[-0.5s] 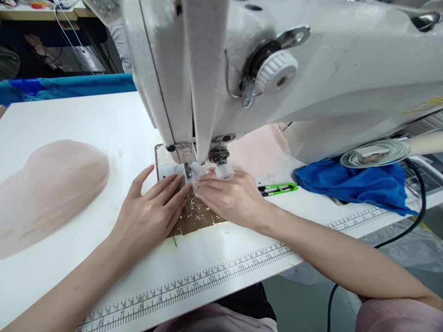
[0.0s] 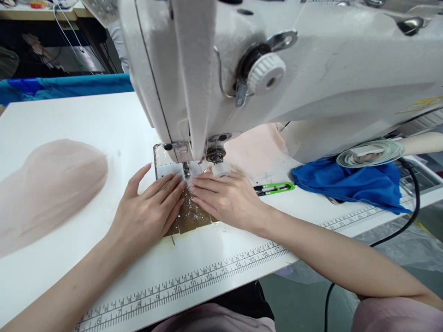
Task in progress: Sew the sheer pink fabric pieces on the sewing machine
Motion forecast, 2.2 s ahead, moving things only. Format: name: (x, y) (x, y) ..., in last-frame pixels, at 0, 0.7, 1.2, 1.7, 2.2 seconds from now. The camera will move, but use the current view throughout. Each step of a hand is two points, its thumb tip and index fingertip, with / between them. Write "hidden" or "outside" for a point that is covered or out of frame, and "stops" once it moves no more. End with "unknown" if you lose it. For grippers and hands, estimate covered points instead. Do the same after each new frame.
sheer pink fabric piece: (188, 181) (186, 176) (186, 174) (182, 217) (148, 286)
left hand: (179, 200)/(192, 186) (177, 188)/(186, 174) (175, 187)/(182, 174) (166, 209)/(158, 230) outside
right hand: (195, 193)/(191, 191) (195, 185)/(191, 180) (204, 178)/(195, 175) (203, 224)/(189, 205) (155, 239)/(141, 247)

